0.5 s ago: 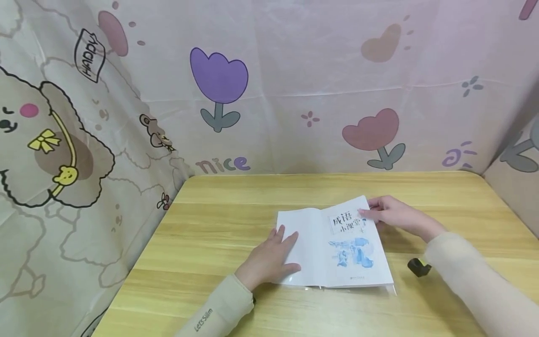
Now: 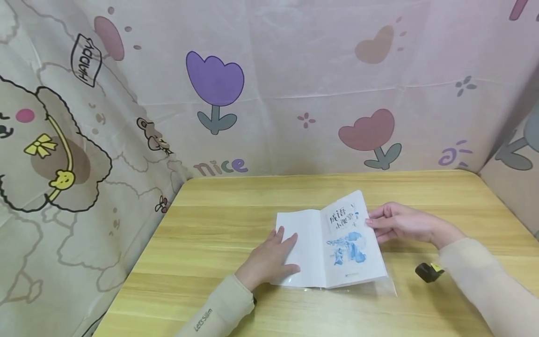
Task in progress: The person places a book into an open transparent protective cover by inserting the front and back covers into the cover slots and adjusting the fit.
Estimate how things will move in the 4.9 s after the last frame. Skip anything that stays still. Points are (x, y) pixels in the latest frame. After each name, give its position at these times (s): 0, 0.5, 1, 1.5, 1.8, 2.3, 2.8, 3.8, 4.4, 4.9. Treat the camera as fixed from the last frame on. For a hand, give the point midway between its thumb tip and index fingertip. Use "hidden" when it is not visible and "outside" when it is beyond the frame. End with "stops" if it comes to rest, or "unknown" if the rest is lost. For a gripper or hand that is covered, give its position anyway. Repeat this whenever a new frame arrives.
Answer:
yellow paperback book: (328, 245) (328, 243) (324, 242) (317, 242) (315, 242) (312, 241) (308, 241) stops
transparent plastic book cover: (358, 267) (358, 267) (358, 267) (358, 267) (358, 267) (358, 267) (358, 267) (358, 267) (337, 251) (339, 248)
right hand: (359, 229) (352, 223) (340, 220) (328, 220) (324, 220) (319, 219) (312, 219) (296, 221) (296, 220) (301, 218)

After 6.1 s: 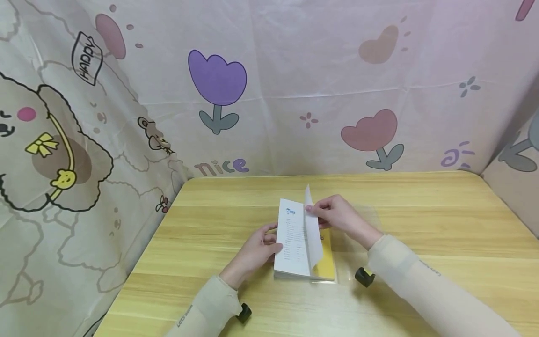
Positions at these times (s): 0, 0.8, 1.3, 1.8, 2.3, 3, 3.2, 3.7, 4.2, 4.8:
left hand: (276, 236) (263, 244) (264, 231) (311, 225) (320, 228) (317, 232) (316, 233) (313, 235) (317, 237) (319, 241)
right hand: (302, 215) (317, 217) (322, 218) (326, 222) (338, 227) (347, 234) (347, 235) unknown

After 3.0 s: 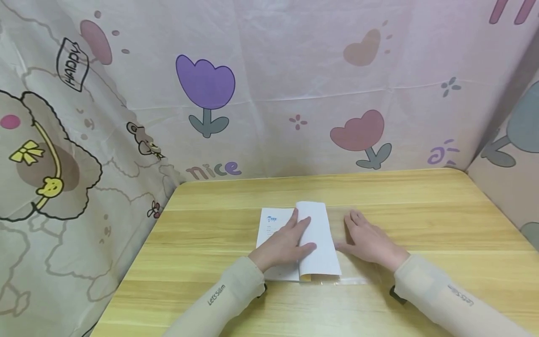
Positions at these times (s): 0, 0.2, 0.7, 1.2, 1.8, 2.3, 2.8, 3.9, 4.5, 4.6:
left hand: (309, 232) (308, 233) (305, 235) (309, 237) (311, 241) (311, 241) (312, 241) (314, 241) stops

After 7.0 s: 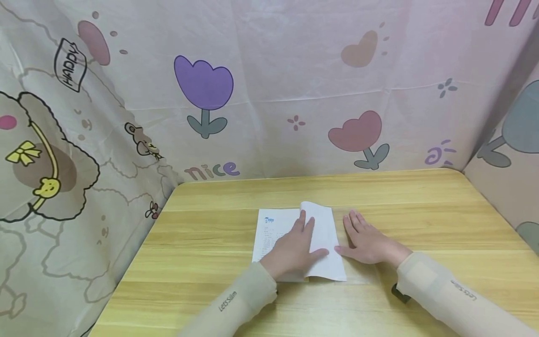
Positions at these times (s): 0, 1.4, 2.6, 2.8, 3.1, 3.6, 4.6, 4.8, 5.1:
yellow paperback book: (299, 243) (305, 244) (315, 245) (315, 245) (315, 245) (316, 243) (320, 241) (326, 241) (334, 240)
transparent plastic book cover: hidden (337, 246) (339, 247) (339, 247) (339, 246) (343, 243) (343, 242) (348, 241) (355, 239)
left hand: (316, 236) (310, 251) (321, 253) stops

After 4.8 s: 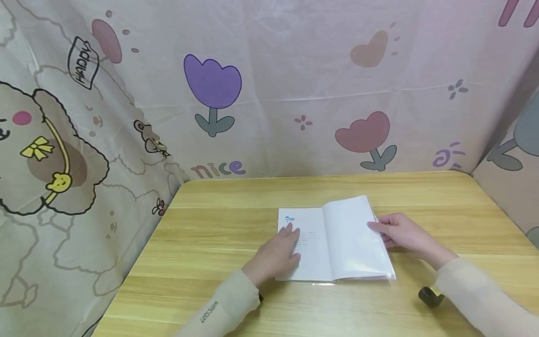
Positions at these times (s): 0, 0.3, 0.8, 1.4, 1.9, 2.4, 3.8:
yellow paperback book: (332, 242) (340, 241) (341, 239) (322, 241) (315, 242) stops
transparent plastic book cover: (354, 242) (361, 240) (360, 237) (339, 241) (320, 242) stops
left hand: (295, 244) (290, 243) (289, 239) (288, 231) (281, 218) (286, 237) (291, 241)
right hand: (366, 231) (373, 229) (369, 216) (341, 215) (317, 239) (315, 269) (340, 257)

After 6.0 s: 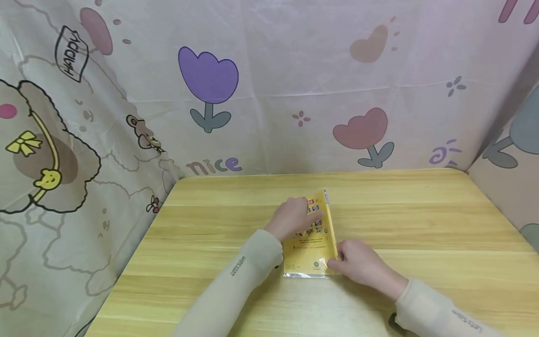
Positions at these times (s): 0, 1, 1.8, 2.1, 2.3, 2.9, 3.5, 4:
yellow paperback book: (310, 238) (308, 238) (308, 239) (307, 239) (306, 239) (304, 236) (322, 233) (334, 232)
transparent plastic book cover: (310, 241) (308, 241) (308, 241) (307, 241) (306, 241) (305, 238) (322, 235) (336, 233)
left hand: (312, 220) (314, 205) (310, 203) (308, 203) (307, 202) (304, 198) (304, 190) (305, 195)
right hand: (330, 269) (329, 268) (327, 272) (326, 271) (327, 269) (342, 232) (362, 189) (377, 176)

